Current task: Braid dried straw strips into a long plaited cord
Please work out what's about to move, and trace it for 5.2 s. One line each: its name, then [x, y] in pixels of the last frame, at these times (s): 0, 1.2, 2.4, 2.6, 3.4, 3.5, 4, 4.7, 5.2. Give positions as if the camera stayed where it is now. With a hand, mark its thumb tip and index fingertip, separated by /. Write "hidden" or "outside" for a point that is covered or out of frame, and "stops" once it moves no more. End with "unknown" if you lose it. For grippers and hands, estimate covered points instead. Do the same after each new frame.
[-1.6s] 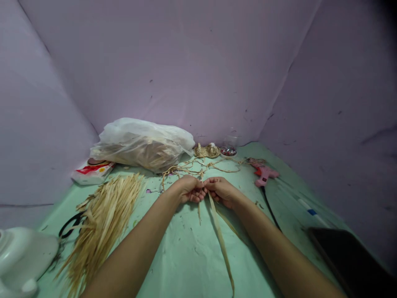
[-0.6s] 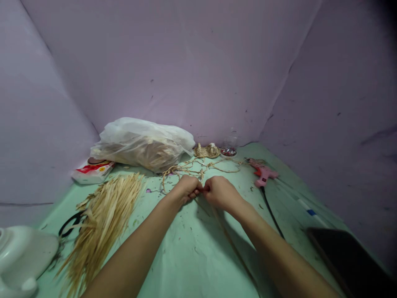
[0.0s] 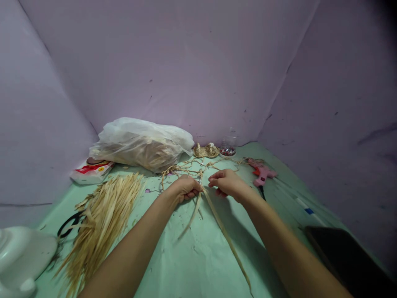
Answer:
left hand: [201, 190]/[197, 188] [205, 198]/[204, 198] [201, 192]/[199, 192] [201, 191]/[199, 191] [202, 191]/[199, 191] [201, 192]/[199, 192] [199, 196]/[199, 197] [202, 185]/[204, 188] [199, 192]/[200, 193]
right hand: [209, 184]/[208, 184] [207, 191]/[208, 193] [207, 191]/[206, 193] [206, 193]/[207, 194] [208, 187]/[205, 184] [203, 190]/[202, 190] [203, 192]/[204, 192] [202, 190]/[205, 192] [204, 189]/[202, 191]

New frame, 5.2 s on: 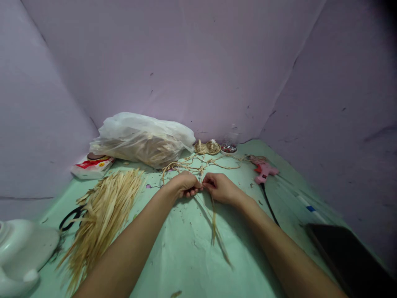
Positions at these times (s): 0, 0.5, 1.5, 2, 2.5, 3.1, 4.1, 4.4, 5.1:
right hand: [205, 186]/[203, 187] [204, 187]/[205, 191] [201, 187]/[202, 193] [201, 187]/[203, 192] [205, 189]/[207, 190] [200, 187]/[201, 191] [207, 191]/[205, 193] [202, 196]/[202, 196] [202, 187]/[203, 191]

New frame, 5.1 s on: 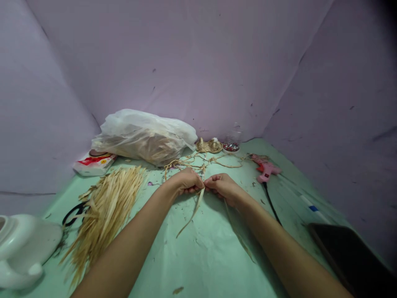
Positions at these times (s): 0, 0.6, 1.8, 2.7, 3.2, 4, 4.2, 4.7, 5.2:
single dried straw strip: hidden hidden hidden [214, 240] [212, 237] [225, 220] [222, 220] [214, 229] [210, 231]
left hand: [202, 188]/[200, 188] [193, 183]/[194, 183] unknown

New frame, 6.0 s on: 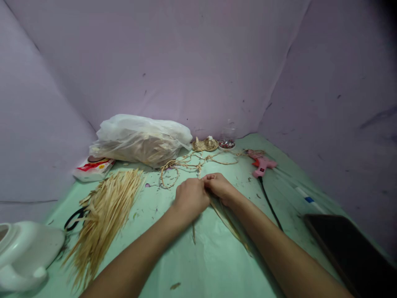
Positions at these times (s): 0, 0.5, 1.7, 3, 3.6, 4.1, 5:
single dried straw strip: [225, 223] [224, 216] [222, 211] [220, 210] [224, 209] [223, 208] hidden
left hand: [204, 193]/[204, 195] [197, 180]/[198, 181] [198, 177]/[201, 185] [201, 185]/[200, 186] [200, 185]/[199, 188] [198, 187]/[197, 189] [198, 188]/[194, 187]
right hand: [202, 187]/[201, 186] [200, 184]/[200, 185] [199, 182]/[201, 187] [201, 184]/[201, 185] [201, 186]/[200, 185] [203, 187]/[200, 187] [204, 202]/[202, 205]

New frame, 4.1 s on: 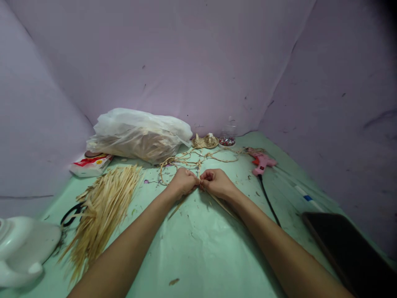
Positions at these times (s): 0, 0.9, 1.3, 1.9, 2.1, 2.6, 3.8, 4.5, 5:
left hand: [198, 184]/[197, 186] [198, 185]/[194, 184] [196, 183]/[195, 184] [193, 185]/[193, 187] [193, 186]/[193, 188] [202, 195]/[201, 195] [199, 185]/[198, 187] [201, 184]/[197, 183] [196, 187]/[196, 187]
right hand: [202, 184]/[200, 184] [203, 199]/[202, 202] [203, 178]/[203, 177] [199, 184]/[200, 184] [200, 183]/[200, 184] [203, 186]/[201, 183] [207, 184]/[205, 186] [210, 181]/[211, 185] [201, 186]/[201, 187]

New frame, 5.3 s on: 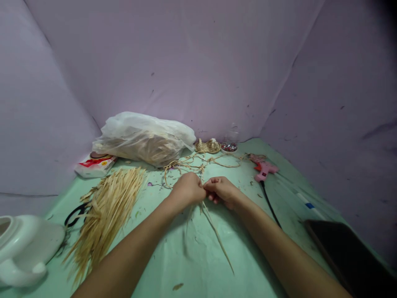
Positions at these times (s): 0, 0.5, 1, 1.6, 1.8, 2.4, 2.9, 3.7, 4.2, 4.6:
left hand: [203, 195]/[201, 197] [200, 187]/[202, 183] [201, 192]/[202, 185] [201, 190]/[203, 189] [201, 192]/[200, 192] [202, 191]/[200, 192] [202, 192]/[200, 192] [199, 194]/[199, 195] [217, 206]/[211, 201] [198, 187]/[201, 190]
right hand: [205, 190]/[204, 190] [205, 188]/[204, 191] [204, 188]/[203, 190] [203, 187]/[203, 189] [204, 188]/[203, 192] [204, 192]/[206, 195] [211, 192]/[213, 197] [204, 191]/[203, 194] [205, 193]/[204, 191] [202, 192]/[203, 194]

